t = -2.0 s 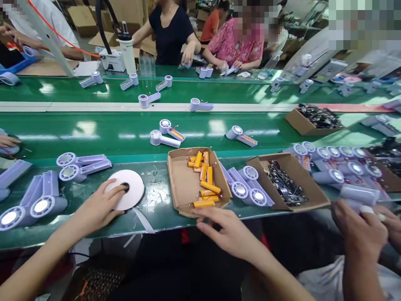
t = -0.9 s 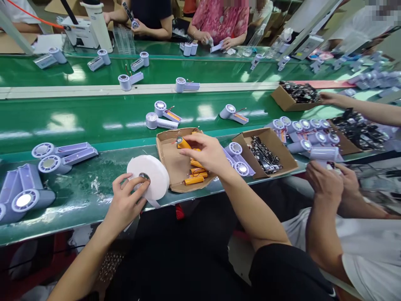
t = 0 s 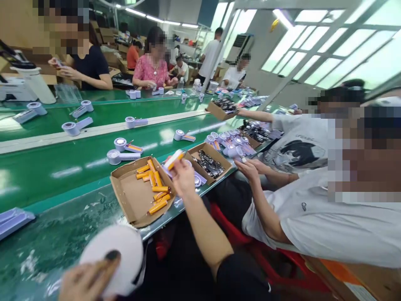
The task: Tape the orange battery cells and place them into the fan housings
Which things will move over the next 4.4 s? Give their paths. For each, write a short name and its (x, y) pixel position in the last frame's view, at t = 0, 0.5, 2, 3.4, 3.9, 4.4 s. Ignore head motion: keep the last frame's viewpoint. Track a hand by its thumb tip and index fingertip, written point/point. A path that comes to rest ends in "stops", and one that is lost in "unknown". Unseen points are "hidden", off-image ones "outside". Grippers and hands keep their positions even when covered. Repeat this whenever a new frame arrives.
white tape roll: (113, 258) (80, 246) (80, 246) (80, 246) (52, 255) (52, 254)
orange battery cell: (174, 160) (170, 179) (148, 182) (113, 166) (126, 165) (126, 165)
lavender fan housing: (122, 156) (122, 156) (105, 166) (112, 162) (119, 163) (119, 163)
left hand: (105, 274)/(119, 254) (118, 168)/(123, 163) (105, 166)/(103, 167) (113, 155)/(113, 151) (63, 286)/(66, 257) (79, 275)/(77, 250)
right hand: (171, 164)/(170, 163) (166, 180)/(171, 169) (147, 184)/(150, 170) (123, 164)/(125, 168) (147, 260)/(142, 245) (143, 228)/(143, 222)

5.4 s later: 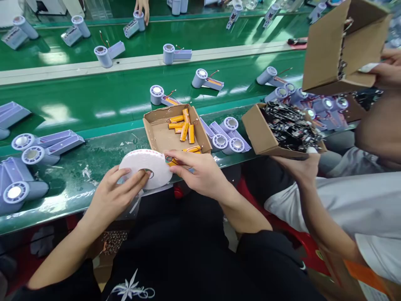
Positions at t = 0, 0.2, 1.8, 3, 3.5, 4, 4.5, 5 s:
white tape roll: (146, 170) (151, 170) (122, 165) (122, 165) (122, 165) (122, 165) (122, 165) (127, 167)
orange battery cell: (174, 161) (188, 156) (144, 95) hidden (157, 100) stops
lavender fan housing: (50, 150) (50, 150) (123, 112) (127, 108) (138, 99) (149, 101) stops
bunch of lavender fan housings: (226, 136) (226, 136) (226, 136) (226, 136) (226, 136) (224, 125) (225, 128) (128, 139)
left hand: (132, 184)/(155, 178) (140, 184)/(160, 177) (121, 110)/(122, 110) (131, 101)/(134, 101) (137, 93)/(133, 81) (210, 157)/(211, 145) (199, 169)/(204, 159) (136, 191)/(129, 172)
right hand: (172, 169)/(162, 157) (186, 151)/(186, 133) (141, 100)/(140, 85) (137, 117)/(136, 112) (203, 123)/(196, 115) (211, 140)/(213, 126) (212, 146)/(218, 135) (147, 180)/(137, 156)

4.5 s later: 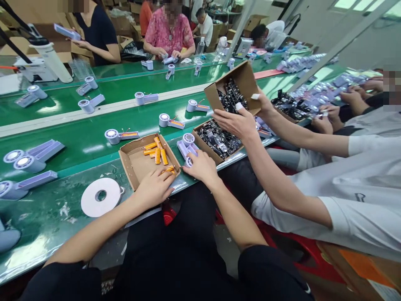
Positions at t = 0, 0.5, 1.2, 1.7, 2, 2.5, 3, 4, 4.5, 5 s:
white tape roll: (101, 196) (105, 199) (66, 215) (87, 202) (97, 202) (108, 201) (108, 203) (107, 204) (118, 202) (110, 201)
bunch of lavender fan housings: (188, 150) (98, 172) (29, 206) stops
orange battery cell: hidden hidden hidden hidden hidden (154, 172) (143, 150) (156, 170) (146, 174) (144, 182)
left hand: (172, 189)/(176, 178) (116, 222)/(108, 203) (89, 229)/(75, 215) (99, 215)/(92, 206) (106, 216)/(104, 207) (112, 216)/(114, 205) (114, 218)/(116, 206) (113, 217)/(116, 208) (122, 216)/(129, 208) (115, 215)/(131, 204)
right hand: (183, 166)/(187, 156) (114, 205)/(105, 185) (72, 212)/(90, 196) (144, 200)/(142, 200) (163, 173)/(160, 175) (152, 171)/(150, 168) (134, 157)/(135, 152) (153, 171)/(150, 162) (146, 184)/(140, 175) (135, 199)/(134, 181)

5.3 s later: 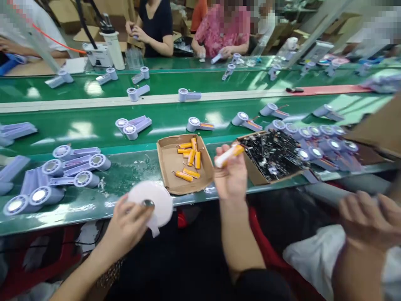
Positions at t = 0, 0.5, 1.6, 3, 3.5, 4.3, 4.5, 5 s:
white tape roll: (150, 204) (116, 201) (108, 182) (108, 182) (108, 182) (108, 182) (108, 182) (121, 198)
orange battery cell: (230, 155) (227, 227) (200, 161) hidden (176, 141) (177, 134) (174, 132) (189, 127)
lavender fan housing: (137, 128) (137, 128) (157, 137) (166, 138) (171, 140) (174, 134) (171, 133) (186, 128)
left hand: (144, 216)/(153, 206) (143, 191)/(146, 179) (150, 140)/(154, 141) (166, 135)/(167, 138) (170, 137)/(170, 139) (178, 133)/(175, 131) (180, 132)/(177, 129) (139, 193)/(137, 183)
right hand: (222, 164)/(226, 153) (233, 236)/(236, 222) (188, 156)/(197, 147) (171, 140)/(170, 143) (174, 142)/(174, 145) (175, 139)/(174, 138) (176, 138)/(174, 139) (187, 128)/(186, 131)

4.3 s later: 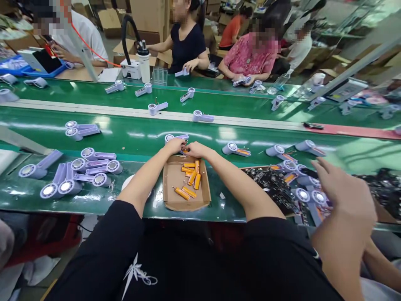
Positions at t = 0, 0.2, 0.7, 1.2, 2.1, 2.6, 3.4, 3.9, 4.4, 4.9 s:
white tape roll: (128, 183) (128, 183) (130, 204) (142, 198) (154, 202) (152, 211) (142, 195) stops
orange battery cell: (186, 150) (184, 149) (204, 151) (242, 154) stops
lavender fan housing: (184, 149) (181, 148) (193, 148) (237, 150) stops
orange battery cell: hidden hidden hidden hidden (176, 209) (207, 192) (246, 210) (207, 143) (193, 144) (196, 145)
lavender fan housing: (175, 138) (175, 138) (175, 138) (175, 138) (175, 138) (175, 138) (196, 137) (182, 143) (186, 144) (189, 141)
left hand: (187, 148)/(185, 145) (189, 148)/(187, 144) (143, 198)/(143, 189) (139, 207)/(140, 200) (138, 211)/(158, 204) (140, 216)/(153, 210) (191, 146)/(189, 140) (181, 142)/(179, 140) (185, 143)/(184, 139) (189, 143)/(188, 138)
right hand: (184, 154)/(182, 152) (184, 154)/(183, 153) (196, 147)/(195, 149) (148, 232)/(149, 223) (177, 194)/(176, 197) (203, 177)/(200, 168) (220, 199)/(220, 188) (197, 143)/(199, 136) (189, 147)/(188, 141) (186, 147)/(186, 144)

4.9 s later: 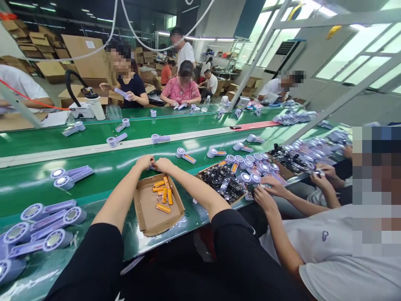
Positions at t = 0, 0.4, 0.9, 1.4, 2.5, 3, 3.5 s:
white tape roll: (117, 233) (117, 233) (109, 234) (102, 235) (126, 230) (131, 228) (111, 226)
orange battery cell: (159, 165) (161, 165) (163, 165) (162, 173) stops
lavender fan housing: (154, 163) (158, 166) (159, 164) (157, 173) stops
orange battery cell: hidden hidden hidden hidden (157, 209) (155, 207) (176, 192)
left hand: (157, 164)/(155, 160) (162, 164)/(159, 162) (159, 162)/(159, 158) (102, 260)/(104, 243) (116, 246)/(131, 234) (135, 248)/(140, 231) (114, 194)/(114, 190)
right hand: (155, 168)/(155, 166) (163, 167)/(160, 167) (165, 167)/(162, 164) (158, 237)/(156, 234) (152, 225)/(153, 208) (148, 212)/(151, 199) (175, 193)/(180, 182)

